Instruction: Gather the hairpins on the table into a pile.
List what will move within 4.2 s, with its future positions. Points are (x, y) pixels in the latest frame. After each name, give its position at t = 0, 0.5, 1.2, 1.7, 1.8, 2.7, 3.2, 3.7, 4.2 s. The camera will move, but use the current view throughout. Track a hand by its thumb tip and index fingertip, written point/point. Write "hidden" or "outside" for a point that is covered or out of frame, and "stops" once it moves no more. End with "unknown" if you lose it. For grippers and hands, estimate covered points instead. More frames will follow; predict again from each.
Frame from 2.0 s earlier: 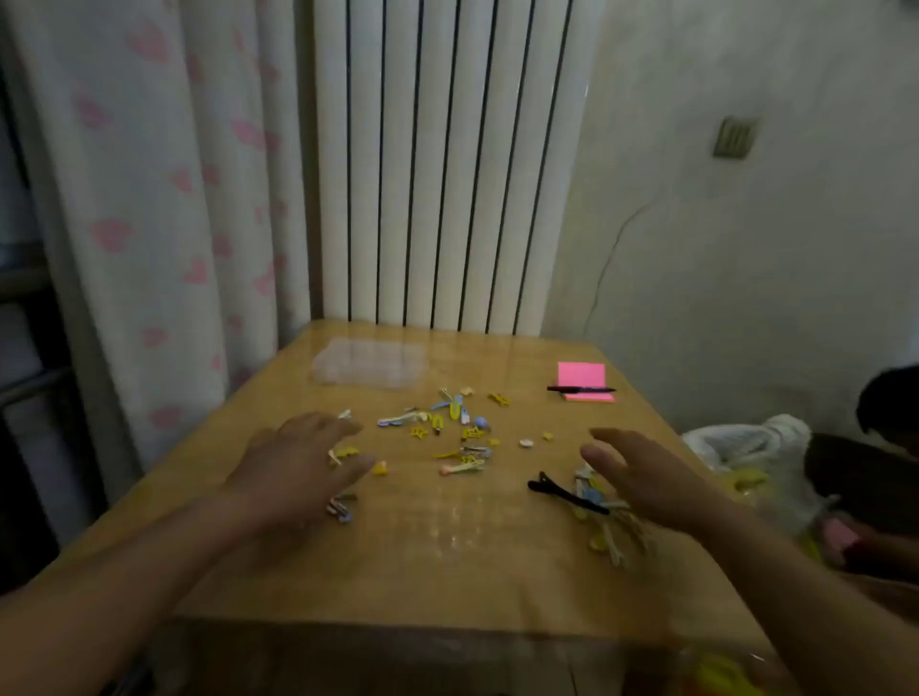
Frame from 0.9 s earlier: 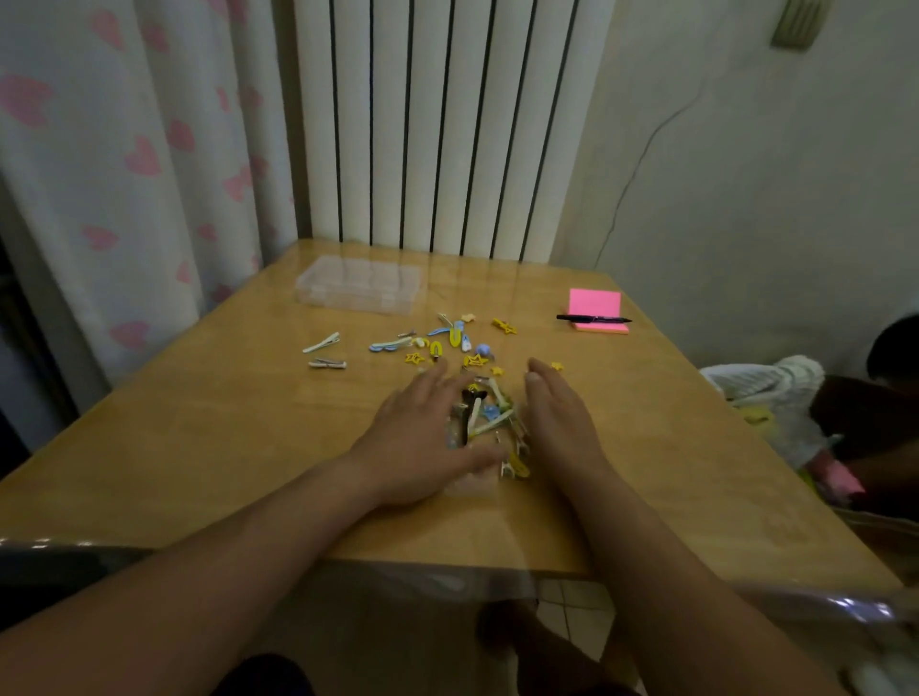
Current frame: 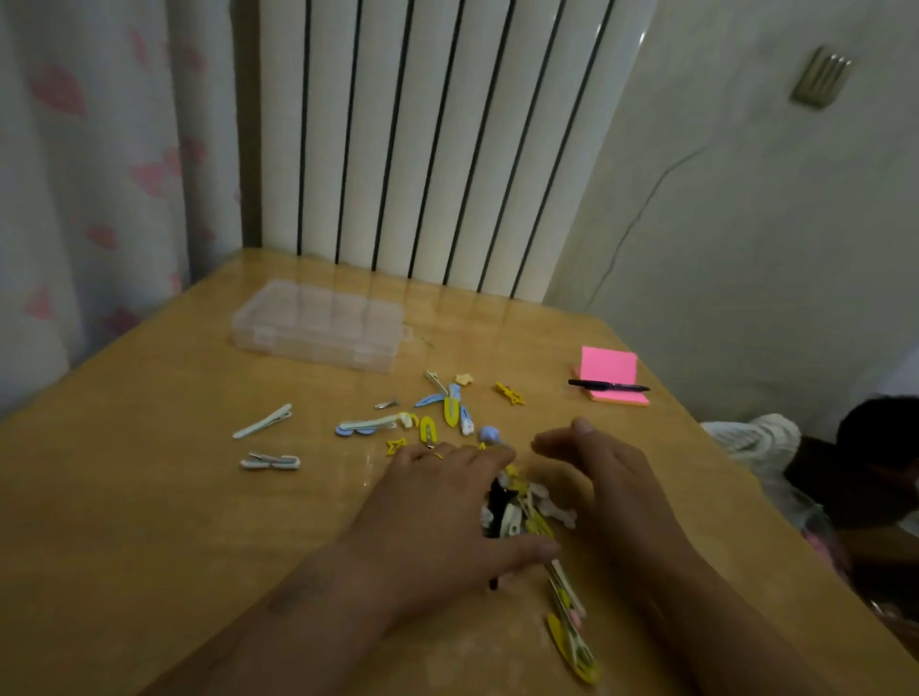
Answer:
bunch of colorful hairpins: (514, 502) (500, 521) (478, 521) (479, 534) (482, 536) (436, 532) (453, 542) (455, 557) (472, 547)
long black hair clip: (497, 517) (496, 532) (492, 563) (492, 563) (494, 571) (470, 578) (466, 570) (468, 572) (483, 553)
yellow snap clip: (572, 649) (572, 649) (572, 649) (572, 649) (572, 649) hidden hidden (551, 620) hidden
left hand: (556, 542)/(518, 441) (505, 460)/(487, 443) (420, 411)/(426, 393) (417, 417)/(421, 406) (441, 424)/(449, 420) (418, 456)/(430, 463) (473, 450)/(477, 450) (493, 680)/(451, 458) (527, 626)/(483, 453)
right hand: (584, 421)/(537, 444) (452, 383)/(442, 379) (456, 380)/(453, 361) (458, 454)/(430, 468) (500, 431)/(473, 454) (468, 448)/(448, 478) (445, 586)/(484, 456) (463, 470)/(432, 471) (481, 460)/(462, 464)

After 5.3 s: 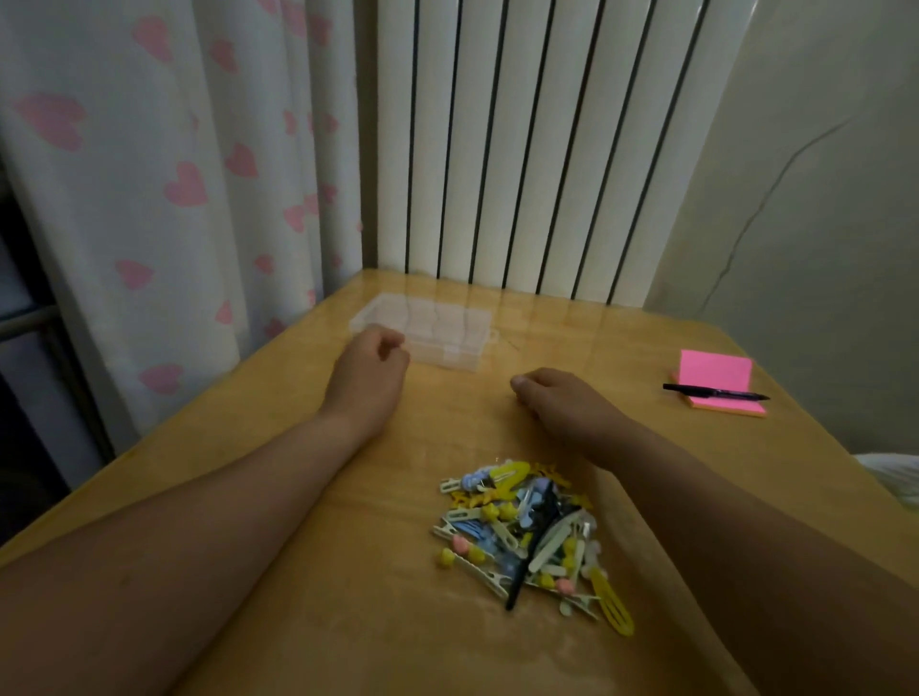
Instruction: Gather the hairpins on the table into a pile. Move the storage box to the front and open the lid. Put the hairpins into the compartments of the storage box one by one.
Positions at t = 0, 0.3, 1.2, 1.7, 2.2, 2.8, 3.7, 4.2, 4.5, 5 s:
clear plastic storage box: (425, 330) (426, 330) (599, 415) (601, 416) (608, 418) (578, 402) stops
yellow snap clip: (612, 603) (612, 603) (612, 603) (612, 603) (612, 603) (612, 603) (612, 603) (612, 603) (612, 614) (608, 513)
left hand: (398, 350)/(404, 339) (377, 323)/(356, 309) (575, 427)/(543, 360) (574, 445)/(555, 379) (584, 435)/(552, 383) (526, 354)/(501, 369) (484, 391)/(489, 408) (480, 386)/(486, 410) (479, 397)/(487, 412) (478, 397)/(489, 410)
right hand: (513, 375)/(514, 388) (476, 370)/(475, 331) (625, 457)/(668, 409) (619, 465)/(669, 407) (621, 468)/(676, 416) (621, 461)/(672, 407) (651, 419)/(665, 390) (602, 555)/(621, 552) (603, 605)/(625, 599) (614, 508)/(625, 527)

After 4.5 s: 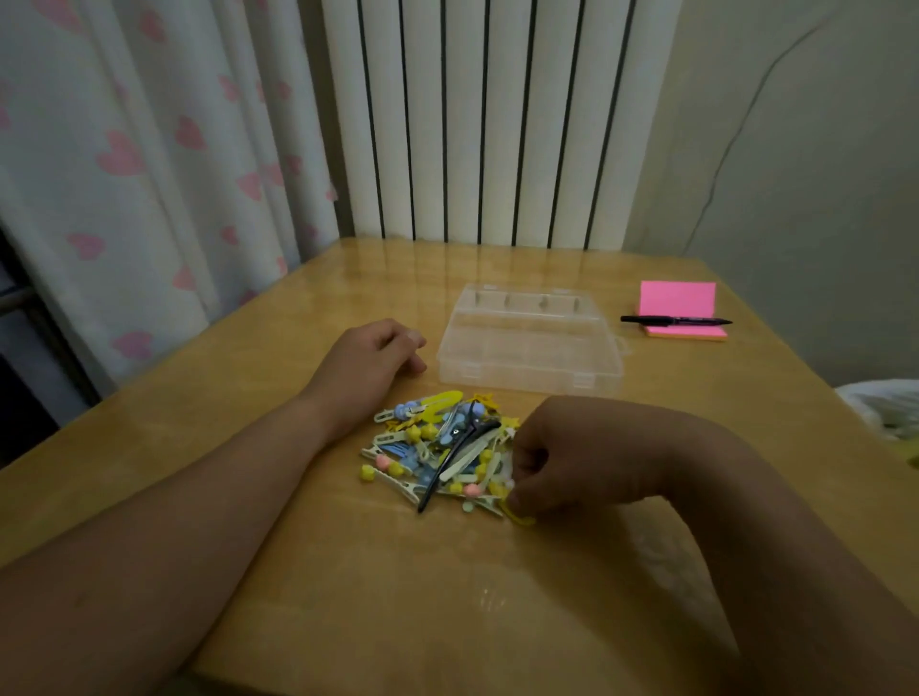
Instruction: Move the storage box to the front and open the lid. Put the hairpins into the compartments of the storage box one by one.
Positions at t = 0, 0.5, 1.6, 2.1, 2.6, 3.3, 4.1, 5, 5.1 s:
yellow snap clip: (517, 512) (514, 423) hidden (460, 340) stops
yellow snap clip: (441, 402) (441, 402) (441, 402) (440, 409) (440, 415) (477, 331) (454, 337) stops
yellow snap clip: hidden hidden hidden hidden hidden (465, 408) (440, 407) (470, 329) (466, 332)
left hand: (415, 335)/(427, 350) (414, 335)/(427, 347) (433, 329)/(432, 356) (426, 328)/(438, 349) (425, 329)/(436, 351) (430, 326)/(437, 349) (424, 322)/(436, 342) (446, 331)/(444, 341) (446, 330)/(444, 341)
right hand: (511, 506)/(534, 500) (524, 419)/(533, 435) (470, 294)/(475, 303) (435, 415)/(433, 407) (447, 411)/(442, 409) (476, 333)/(489, 336) (432, 394)/(429, 390) (478, 327)/(479, 327) (475, 332)/(477, 331)

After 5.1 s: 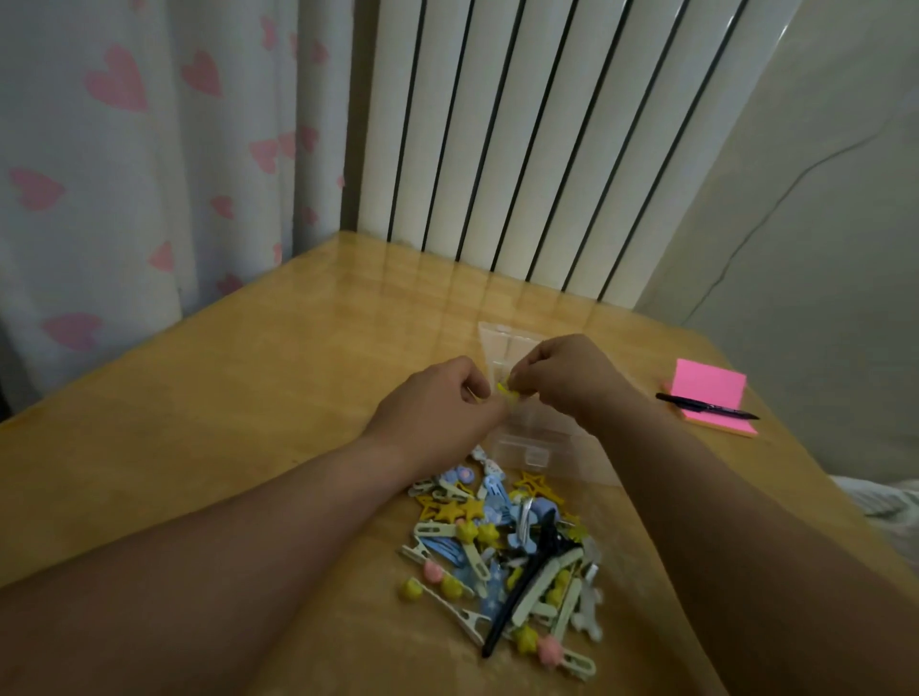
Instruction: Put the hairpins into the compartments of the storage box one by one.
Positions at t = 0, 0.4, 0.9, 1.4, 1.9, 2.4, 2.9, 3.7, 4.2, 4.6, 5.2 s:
yellow star hair clip: (537, 487) (537, 487) (537, 487) (534, 486) (565, 473) (547, 363) (542, 379) (533, 403) stops
yellow star hair clip: (452, 509) (452, 509) (452, 509) (452, 509) (452, 509) (452, 509) (452, 509) (439, 508) (451, 510) (475, 425) hidden
left hand: (511, 397)/(490, 401) (504, 396)/(488, 403) (494, 379)/(476, 407) (509, 398)/(479, 412) (503, 393)/(478, 411) (503, 394)/(476, 412) (506, 396)/(477, 415) (486, 367)/(479, 402) (486, 365)/(479, 404) (489, 368)/(477, 404) (494, 372)/(478, 404)
right hand: (513, 388)/(517, 389) (531, 362)/(537, 376) (540, 453)/(535, 458) (543, 482)/(536, 476) (573, 484)/(558, 462) (554, 354)/(554, 363) (541, 389)/(552, 405) (466, 499)/(447, 493) (453, 526)/(446, 496) (490, 424)/(482, 434) (549, 395)/(553, 400)

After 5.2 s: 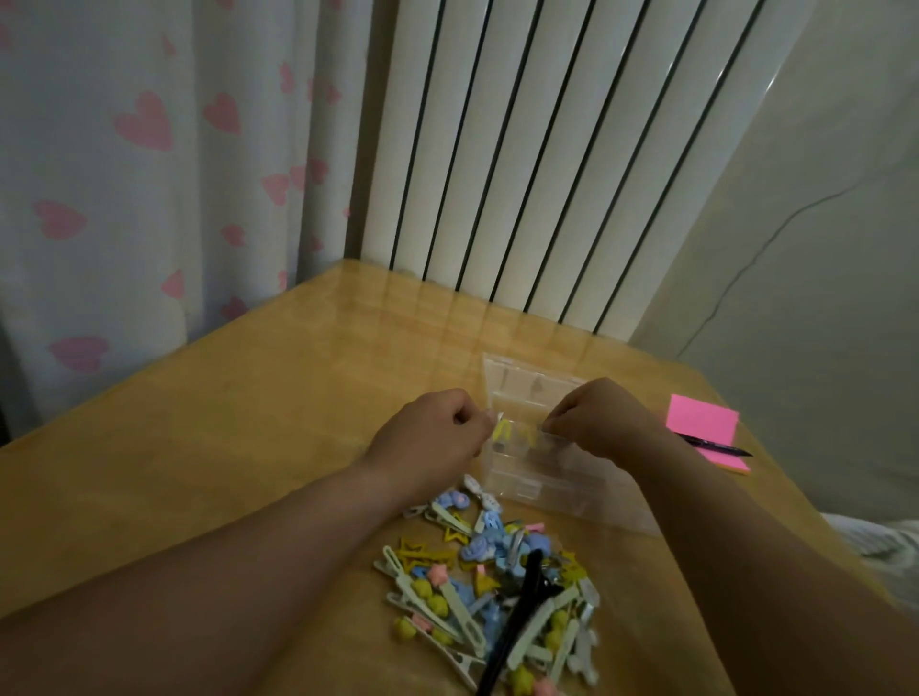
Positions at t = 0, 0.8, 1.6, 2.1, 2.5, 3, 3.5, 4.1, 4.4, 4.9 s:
small cream hair clip: (448, 518) hidden (462, 457) (566, 420) (559, 424) (550, 431) (539, 439) stops
yellow open star hair clip: hidden hidden (456, 525) (456, 525) (456, 525) (456, 525) (451, 521) (443, 521) (453, 504) (469, 476)
left hand: (493, 406)/(477, 437) (468, 405)/(476, 428) (482, 401)/(474, 430) (505, 432)/(513, 422) (505, 431)/(510, 420) (491, 412)/(498, 403) (477, 416)/(485, 407) (470, 416)/(483, 404) stops
right hand: (547, 429)/(550, 433) (454, 525)/(453, 513) (484, 445)/(484, 452) (579, 416)/(577, 415) (551, 415)/(554, 424) (520, 441)/(517, 445) (457, 513)/(454, 489) (456, 518)/(439, 491) (455, 517)/(443, 500) (451, 529)/(455, 517)

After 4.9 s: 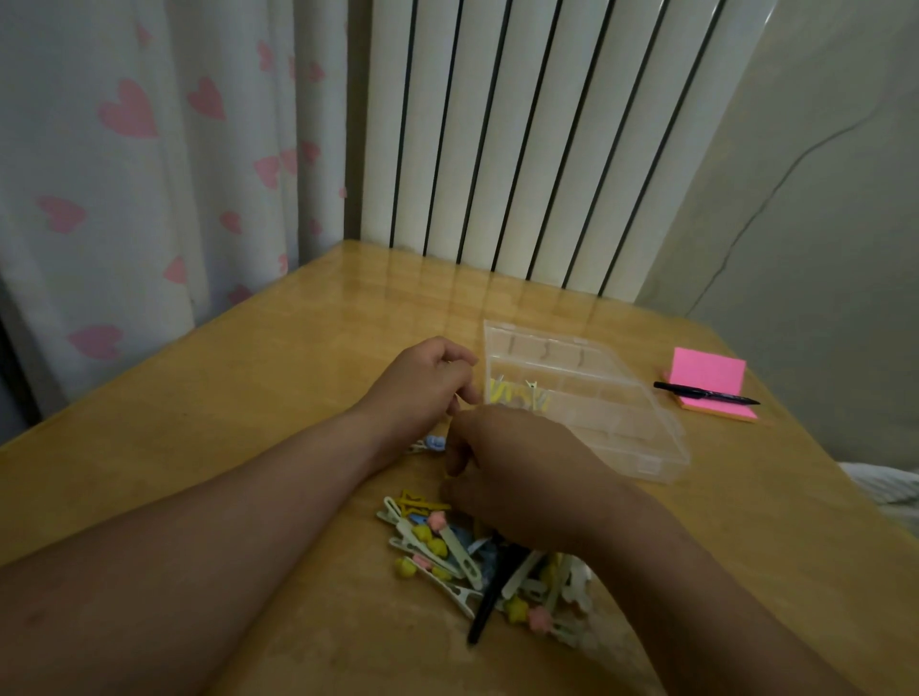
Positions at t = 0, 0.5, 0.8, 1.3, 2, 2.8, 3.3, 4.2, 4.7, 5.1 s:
yellow open star hair clip: (465, 432) (479, 403) (528, 358) (520, 388) stops
pale green hair clip: hidden (465, 484) (465, 484) (465, 484) (447, 475) (573, 393) (564, 400) (564, 400) hidden hidden
small blue hair clip: hidden hidden hidden hidden hidden (512, 495) (512, 495) (506, 499) (574, 348) (565, 377)
left hand: (462, 377)/(476, 365) (473, 366)/(480, 370) (503, 386)/(487, 376) (499, 384)/(487, 376) (473, 376)/(481, 374) (481, 373)/(483, 376) (483, 373)/(484, 378) (480, 374)/(483, 378) (496, 378)/(487, 377) (498, 384)/(485, 378)
right hand: (450, 480)/(454, 469) (486, 403)/(474, 390) (539, 355)/(533, 354) (562, 362)/(545, 360) (448, 473)/(433, 466) (577, 392)/(586, 396) (577, 351)/(586, 365) (510, 507)/(480, 476) (572, 362)/(570, 360) (560, 384)/(575, 395)

